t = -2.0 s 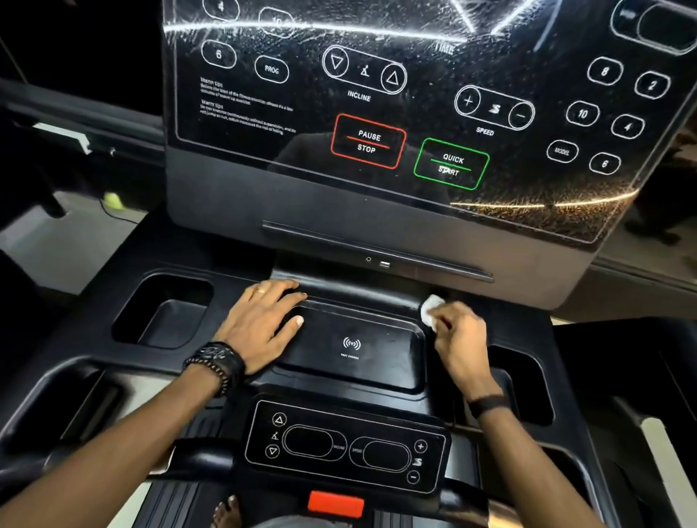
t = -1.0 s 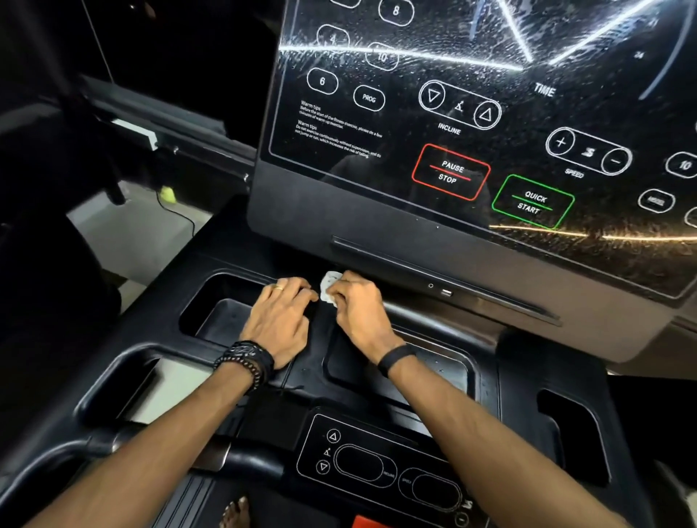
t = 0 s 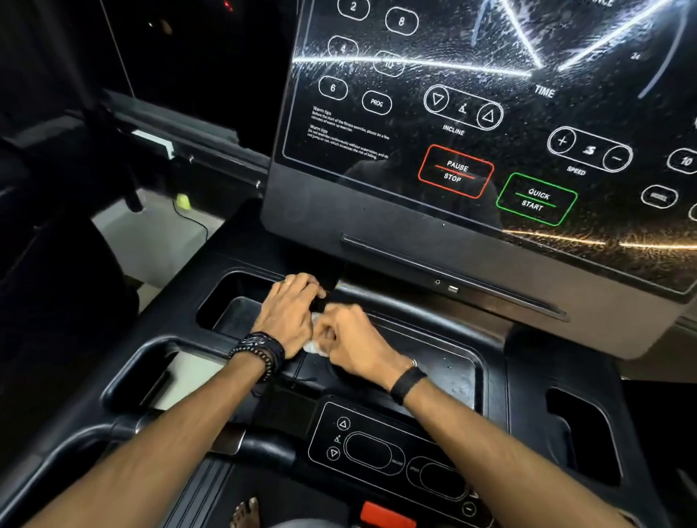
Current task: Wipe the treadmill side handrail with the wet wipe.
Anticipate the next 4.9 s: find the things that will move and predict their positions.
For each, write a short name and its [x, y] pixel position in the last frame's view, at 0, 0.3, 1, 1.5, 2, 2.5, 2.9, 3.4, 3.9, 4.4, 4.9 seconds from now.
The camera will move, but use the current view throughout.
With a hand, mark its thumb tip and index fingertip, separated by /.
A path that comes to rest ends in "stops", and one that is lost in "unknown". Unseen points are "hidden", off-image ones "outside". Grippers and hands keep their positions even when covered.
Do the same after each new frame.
white wet wipe: [313, 341] [329, 317] [318, 362] [425, 405] [459, 400] [450, 391] [449, 382] [421, 391] [410, 378] [447, 351] [335, 358]
left hand: [304, 312]/[318, 301] [302, 311]/[320, 300] [309, 304]/[318, 300] [324, 304]/[316, 303] [335, 303]/[320, 302] [333, 301]/[319, 301] [332, 298]/[320, 298] [332, 299]/[320, 298] [331, 297]/[320, 298] [331, 296]/[321, 298] [325, 295]/[320, 295]
right hand: [330, 346]/[319, 353] [336, 330]/[329, 334] [321, 374]/[322, 371] [430, 424]/[428, 418] [475, 412]/[473, 411] [451, 397]/[454, 404] [451, 385]/[449, 387] [437, 384]/[438, 388] [426, 376]/[430, 384] [443, 364]/[439, 369] [351, 361]/[344, 369]

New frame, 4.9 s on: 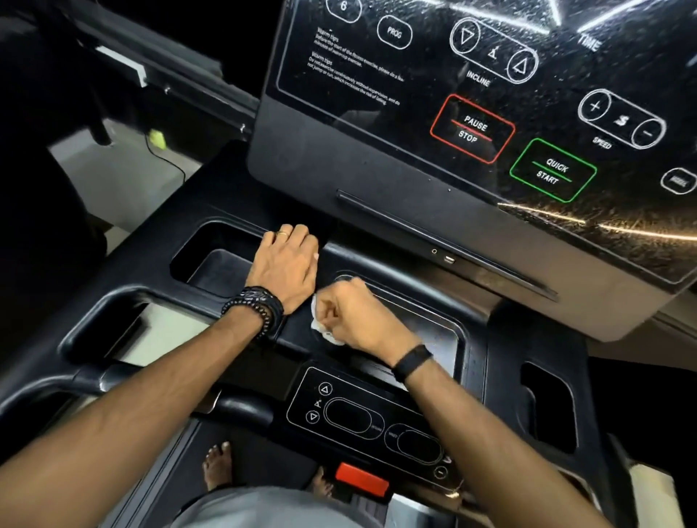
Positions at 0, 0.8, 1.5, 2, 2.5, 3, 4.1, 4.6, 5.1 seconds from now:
white wet wipe: [320, 322] [345, 283] [354, 331] [423, 335] [358, 289] [434, 336] [298, 322] [277, 363] [216, 333]
left hand: [313, 255]/[307, 255] [309, 262]/[308, 256] [309, 261]/[307, 254] [310, 262]/[308, 254] [308, 264]/[307, 255] [310, 263]/[309, 253] [263, 267]/[263, 258] [147, 280]/[130, 271] [76, 283]/[66, 284]
right hand: [337, 326]/[329, 334] [346, 302]/[345, 308] [363, 323]/[364, 325] [432, 333]/[433, 336] [383, 298]/[375, 306] [449, 348]/[434, 349] [319, 328]/[310, 337] [286, 366]/[283, 367] [222, 335]/[192, 335]

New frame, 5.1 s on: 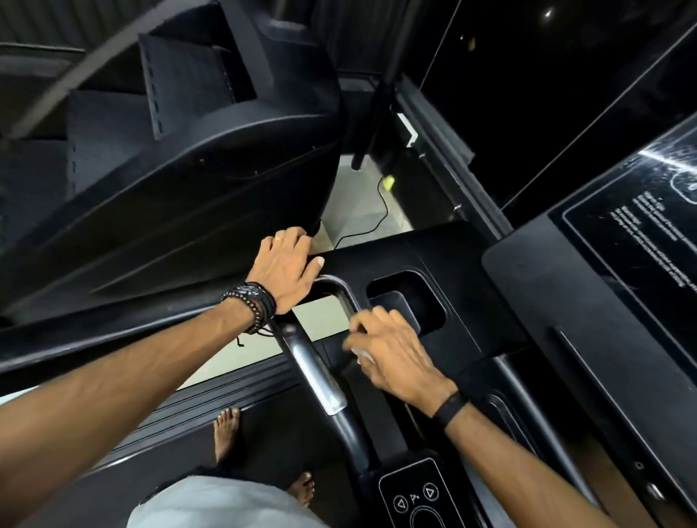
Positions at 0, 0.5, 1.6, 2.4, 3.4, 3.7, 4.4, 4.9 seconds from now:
white wet wipe: [364, 355] [334, 278] [407, 374] [442, 342] [434, 322] [453, 305] [478, 308] [453, 282]
left hand: [320, 258]/[308, 252] [310, 239]/[311, 238] [364, 258]/[362, 253] stops
right hand: [366, 359]/[350, 342] [328, 284]/[338, 249] [420, 373]/[420, 373] [448, 351]/[435, 341] [461, 360]/[446, 340] [460, 339]/[454, 323] [482, 337]/[474, 315] [438, 300]/[449, 304]

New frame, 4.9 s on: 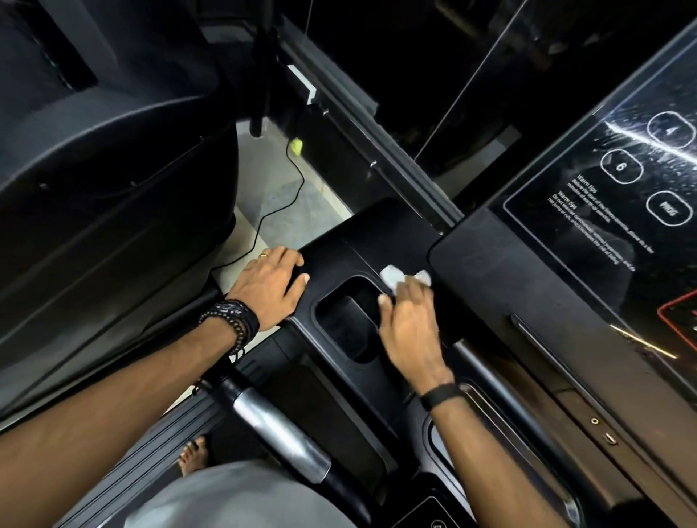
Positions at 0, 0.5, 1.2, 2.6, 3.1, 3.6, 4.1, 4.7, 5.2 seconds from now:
white wet wipe: [401, 279] [396, 282] [385, 268] [418, 220] [376, 210] [315, 277] [329, 271] [237, 273] [241, 286]
left hand: [303, 277]/[297, 267] [303, 276]/[296, 266] [302, 276]/[295, 266] [301, 273]/[292, 270] [300, 274]/[292, 270] [280, 278]/[274, 267] [237, 286]/[232, 290] [210, 301]/[204, 300] [189, 308]/[188, 318]
right hand: [391, 302]/[401, 301] [388, 298]/[403, 294] [370, 286]/[385, 281] [391, 222]/[410, 241] [355, 221]/[362, 227] [320, 304]/[314, 287] [333, 283]/[326, 269] [226, 296]/[234, 294] [249, 296]/[245, 297]

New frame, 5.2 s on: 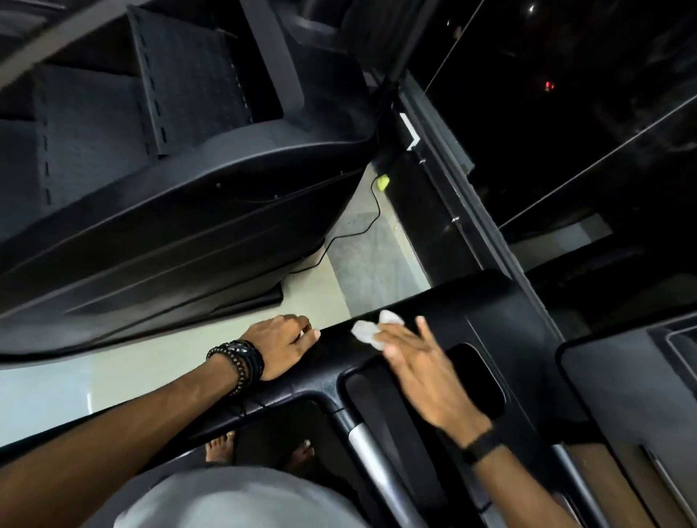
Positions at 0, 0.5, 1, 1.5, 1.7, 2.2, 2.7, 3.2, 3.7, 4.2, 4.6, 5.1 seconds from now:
white wet wipe: [376, 328] [420, 311] [407, 302] [397, 296] [448, 274] [458, 280] [471, 300] [457, 287] [435, 343] [448, 356] [452, 365] [453, 365]
left hand: [316, 329]/[305, 335] [372, 328]/[356, 311] [383, 342]/[364, 315] [383, 341]/[362, 317] [384, 339]/[361, 317] [389, 340]/[377, 306] [412, 339]/[414, 305] [413, 345]/[409, 308] stops
right hand: [388, 342]/[370, 336] [431, 307]/[414, 309] [401, 279]/[401, 298] [407, 272]/[412, 300] [448, 256]/[459, 278] [439, 280]/[445, 285] [475, 310]/[473, 309] [458, 290]/[447, 287] [412, 380]/[432, 347] [431, 354]/[432, 355] [424, 365]/[444, 364] [431, 362]/[428, 360]

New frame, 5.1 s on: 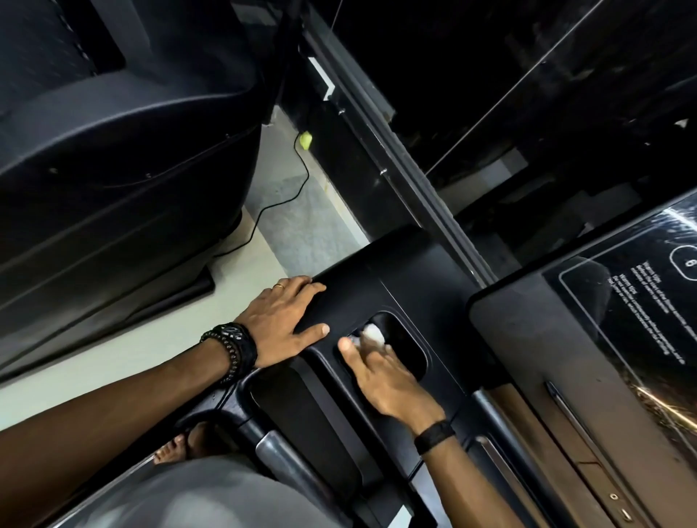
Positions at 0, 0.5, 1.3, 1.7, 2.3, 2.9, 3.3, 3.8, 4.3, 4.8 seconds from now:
white wet wipe: [370, 335] [358, 353] [338, 383] [303, 362] [373, 469] [336, 442] [340, 520] [315, 488] [254, 406] [360, 525]
left hand: [326, 326]/[323, 283] [328, 325]/[323, 286] [284, 317]/[280, 298] [275, 326]/[270, 301] [272, 327]/[260, 308] [190, 373]/[171, 354] [188, 381]/[168, 351] [192, 390]/[171, 359] [194, 395]/[168, 365] [197, 396]/[171, 362]
right hand: [341, 341]/[349, 333] [343, 324]/[330, 343] [336, 389]/[344, 382] [321, 371]/[313, 369] [382, 461]/[383, 443] [362, 436]/[349, 436] [360, 503]/[351, 519] [345, 514]/[319, 514] [251, 476]/[256, 409] outside

